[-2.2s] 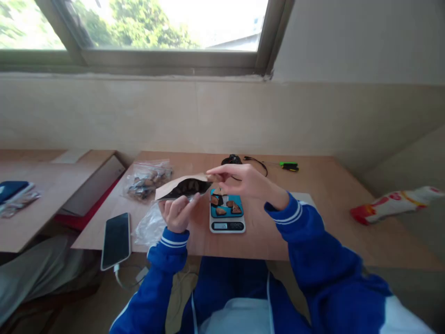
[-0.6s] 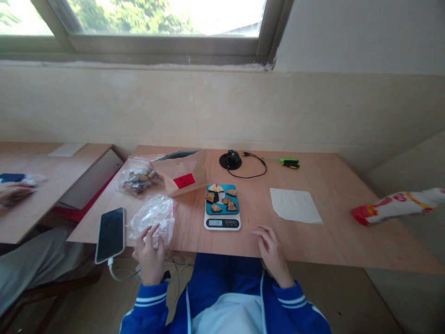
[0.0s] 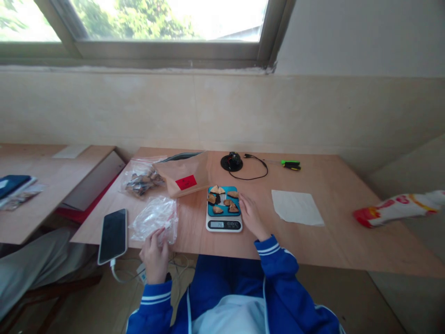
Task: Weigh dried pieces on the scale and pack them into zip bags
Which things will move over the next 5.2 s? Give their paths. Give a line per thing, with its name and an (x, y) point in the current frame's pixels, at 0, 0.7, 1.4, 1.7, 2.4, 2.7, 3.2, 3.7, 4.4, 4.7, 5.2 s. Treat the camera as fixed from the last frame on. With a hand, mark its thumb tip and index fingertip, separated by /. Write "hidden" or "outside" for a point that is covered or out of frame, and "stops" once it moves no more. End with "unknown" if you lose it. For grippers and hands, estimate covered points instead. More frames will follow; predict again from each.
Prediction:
brown paper pouch with red label: (185, 174) (185, 174) (178, 183) (187, 186) (190, 188) (190, 188) (190, 188) (185, 190) (190, 171) stops
left hand: (163, 237)/(163, 229) (172, 209)/(171, 198) (189, 194)/(194, 192) (199, 205)/(205, 204) (203, 211)/(210, 210) (203, 211)/(209, 210) (207, 211)/(215, 209) (194, 210)/(202, 207) (187, 161)/(183, 147) (189, 163)/(182, 147) (188, 169)/(185, 151)
right hand: (240, 201)/(236, 193) (251, 218)/(245, 213) (190, 184)/(186, 191) unknown

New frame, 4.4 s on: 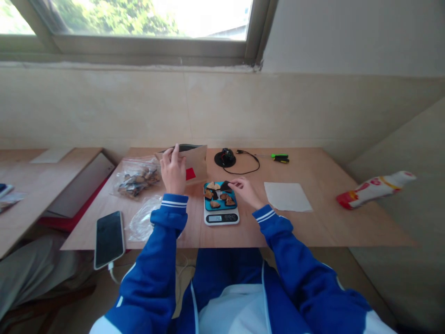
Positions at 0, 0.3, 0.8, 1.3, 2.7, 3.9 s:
small clear zip bag: hidden hidden hidden hidden (176, 211) (204, 206)
left hand: (184, 157)/(179, 144) (186, 159)/(178, 143) (185, 165)/(181, 147) (177, 194)/(170, 182) (186, 225)/(186, 231) (194, 208)/(190, 189)
right hand: (229, 183)/(229, 183) (228, 186)/(226, 184) (232, 188)/(230, 184) (249, 198)/(245, 195) (238, 226)/(231, 226) (224, 196)/(220, 182)

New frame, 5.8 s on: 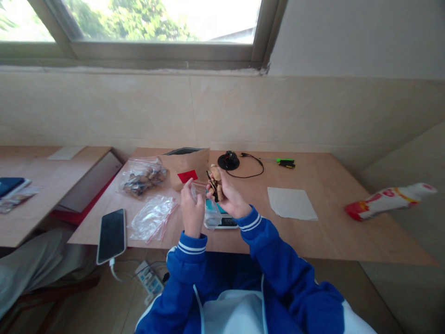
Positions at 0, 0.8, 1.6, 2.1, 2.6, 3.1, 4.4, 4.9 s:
small clear zip bag: (204, 204) (201, 213) (199, 228) (200, 233) (198, 216) (194, 208) (204, 212) (211, 210)
batch of brown dried slices: (215, 183) (209, 199) (205, 213) (202, 219) (200, 213) (197, 205) (205, 218) (212, 215)
tan dried slice: hidden hidden (211, 197) (211, 197) (211, 197) hidden (205, 189) (205, 204)
left hand: (197, 195)/(193, 180) (193, 196)/(195, 194) (191, 199)/(191, 205) (194, 202)/(194, 207) (190, 200)/(192, 208) (179, 200)/(181, 210) (180, 200)/(186, 206) (182, 204)/(192, 204)
right hand: (218, 166)/(211, 177) (201, 202)/(205, 203) (196, 218)/(199, 218) (191, 221)/(191, 215) (182, 204)/(187, 207) (198, 195)/(192, 195) (210, 187)/(203, 182) (227, 210)/(223, 209)

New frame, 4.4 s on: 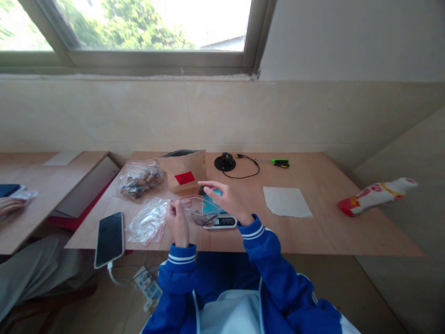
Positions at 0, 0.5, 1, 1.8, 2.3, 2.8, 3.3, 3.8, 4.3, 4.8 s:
small clear zip bag: (201, 212) (208, 209) (220, 210) (221, 214) (221, 207) (221, 210) (224, 212) (220, 216) (222, 222) (221, 215)
batch of brown dried slices: (202, 218) (210, 215) (221, 215) (222, 220) (222, 212) (222, 214) (224, 217) (220, 219) (222, 225) (222, 218)
tan dried slice: (202, 189) (202, 204) hidden hidden hidden hidden hidden hidden hidden hidden
left hand: (178, 201)/(184, 207) (180, 204)/(190, 204) (196, 208)/(197, 205) (201, 204)/(201, 206) (196, 198)/(197, 201) (195, 200)/(196, 203) (206, 205)/(205, 206) (212, 214)/(213, 212) (213, 215)/(214, 214) (215, 207)/(215, 206)
right hand: (206, 187)/(200, 182) (223, 208)/(220, 208) (245, 199)/(238, 201) (240, 203)/(235, 202) (249, 199)/(245, 200) (241, 200)/(238, 204) (245, 200)/(241, 202) (233, 213)/(232, 208) (224, 215)/(224, 216) (231, 201)/(226, 209)

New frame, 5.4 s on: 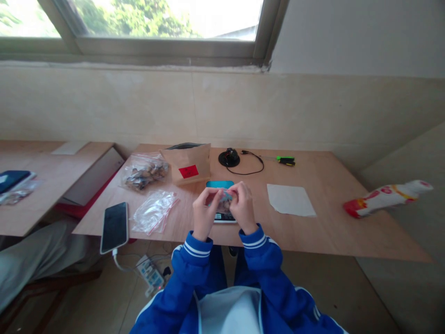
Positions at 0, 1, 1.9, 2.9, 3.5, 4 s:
small clear zip bag: (223, 202) (222, 208) (220, 210) stops
batch of brown dried slices: (224, 205) (222, 215) (220, 216) stops
left hand: (222, 193)/(222, 194) (220, 198)/(221, 198) (211, 200)/(213, 200) (217, 207)/(215, 208) (210, 202)/(210, 203) (210, 204)/(210, 203)
right hand: (232, 190)/(228, 195) (234, 194)/(230, 198) (224, 200)/(224, 203) (227, 203)/(223, 207) stops

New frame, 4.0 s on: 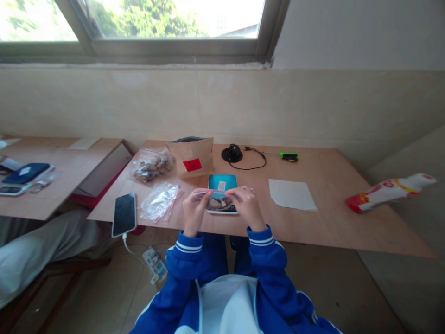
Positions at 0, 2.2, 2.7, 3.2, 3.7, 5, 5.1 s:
brown paper pouch with red label: (192, 158) (190, 164) (194, 164) (195, 166) stops
small clear zip bag: (220, 200) (152, 162) stops
batch of brown dried slices: (220, 203) (152, 164) stops
handful of pale dried slices: hidden hidden hidden (196, 170) (230, 158) (220, 185) (220, 185)
left hand: (212, 192)/(212, 192) (191, 169)/(193, 168) (190, 170)/(191, 168) (187, 163)/(188, 163) (183, 161)/(184, 161) (191, 165)/(193, 163) (192, 165)/(194, 164)
right hand: (228, 194)/(226, 196) (184, 168)/(185, 170) unknown

